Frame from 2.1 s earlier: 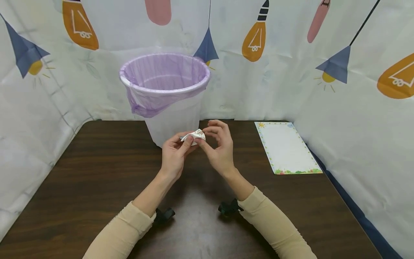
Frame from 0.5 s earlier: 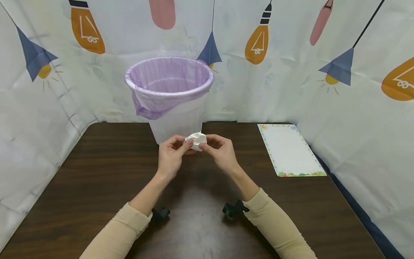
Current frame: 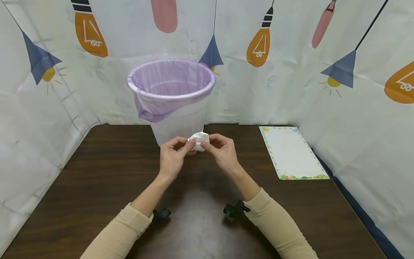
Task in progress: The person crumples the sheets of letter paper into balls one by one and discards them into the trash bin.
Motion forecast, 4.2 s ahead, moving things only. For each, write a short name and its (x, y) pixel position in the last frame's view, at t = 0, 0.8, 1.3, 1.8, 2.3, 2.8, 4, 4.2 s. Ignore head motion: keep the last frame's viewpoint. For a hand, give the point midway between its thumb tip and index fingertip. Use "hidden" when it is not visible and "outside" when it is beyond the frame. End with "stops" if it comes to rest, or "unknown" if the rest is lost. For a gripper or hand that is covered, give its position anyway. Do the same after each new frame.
crumpled white paper ball: (199, 141) (211, 128) (217, 116) (217, 100) (211, 76) (203, 65) hidden hidden
left hand: (188, 142) (152, 116) (116, 79) (115, 72) (122, 75) stops
right hand: (195, 142) (208, 127) (213, 115) (214, 99) (208, 76) (199, 62) (232, 78) (241, 93)

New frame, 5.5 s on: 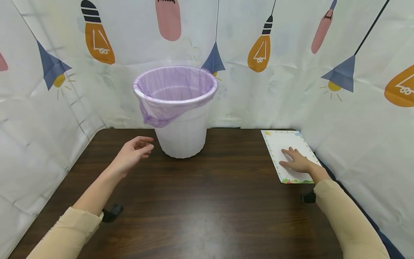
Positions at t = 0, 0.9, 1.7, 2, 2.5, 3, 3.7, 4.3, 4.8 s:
letter paper with colorful border: (292, 156) (276, 163) (259, 169) (248, 174) (234, 179) (220, 183) (210, 186) stops
left hand: (145, 143) (179, 175) (189, 182) (192, 184) (195, 183) (193, 186) (186, 194) (185, 196) unknown
right hand: (277, 157) (267, 156) (258, 166) (247, 171) (234, 175) (222, 182) (223, 181) (232, 172) (231, 169)

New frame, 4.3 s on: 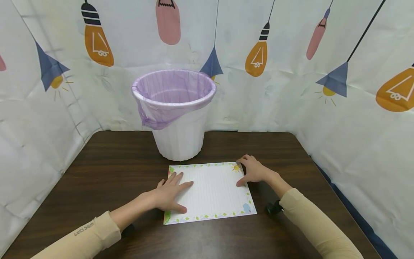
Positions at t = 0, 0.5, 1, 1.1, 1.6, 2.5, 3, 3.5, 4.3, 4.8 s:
letter paper with colorful border: (208, 192) (208, 190) (209, 189) (210, 189) (213, 185) (213, 185) (210, 184) (212, 191) (209, 197) (209, 198)
right hand: (230, 174) (228, 172) (227, 168) (228, 168) (233, 166) (237, 164) (240, 168) (236, 168) (219, 173) (212, 172)

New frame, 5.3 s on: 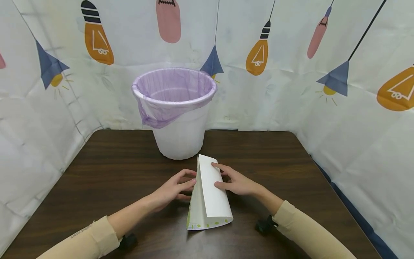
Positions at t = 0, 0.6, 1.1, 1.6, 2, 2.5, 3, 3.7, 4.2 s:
letter paper with colorful border: (208, 194) (209, 191) (206, 190) (204, 190) (204, 188) (204, 188) (207, 185) (207, 183) (206, 181)
left hand: (190, 180) (190, 178) (189, 177) (189, 178) (189, 176) (190, 175) (190, 174) (187, 171) (187, 169)
right hand: (207, 175) (201, 170) (201, 169) (203, 162) (207, 162) (204, 166) (207, 163) stops

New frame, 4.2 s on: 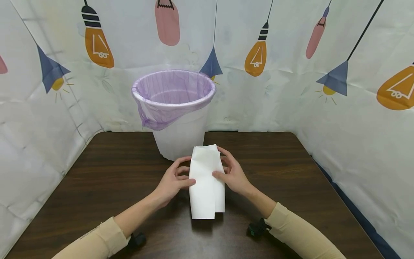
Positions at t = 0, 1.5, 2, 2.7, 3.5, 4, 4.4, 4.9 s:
letter paper with colorful border: (206, 182) (199, 175) (200, 175) (203, 166) (204, 166) (203, 166) (198, 167) (196, 172)
left hand: (187, 170) (182, 172) (183, 171) (184, 167) (192, 163) (189, 164) (183, 162) (183, 166)
right hand: (208, 162) (203, 175) (201, 173) (204, 166) (206, 164) (204, 167) (202, 172) (203, 179)

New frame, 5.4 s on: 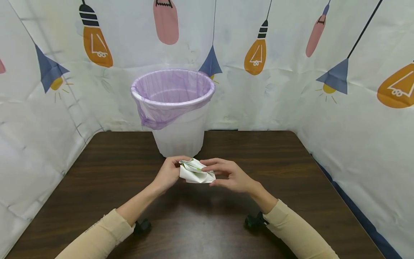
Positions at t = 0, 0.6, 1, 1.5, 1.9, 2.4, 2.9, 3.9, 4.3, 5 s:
letter paper with colorful border: (196, 171) (197, 167) (201, 158) (199, 158) (198, 158) (199, 157) (200, 157) (201, 164) (203, 161) (202, 160)
left hand: (185, 167) (186, 162) (183, 154) (188, 157) (189, 156) (192, 157) (194, 158) (193, 165) (196, 162) (194, 160)
right hand: (200, 181) (203, 169) (206, 164) (202, 169) (201, 170) (200, 170) (201, 168) (197, 165) (201, 161) (200, 162)

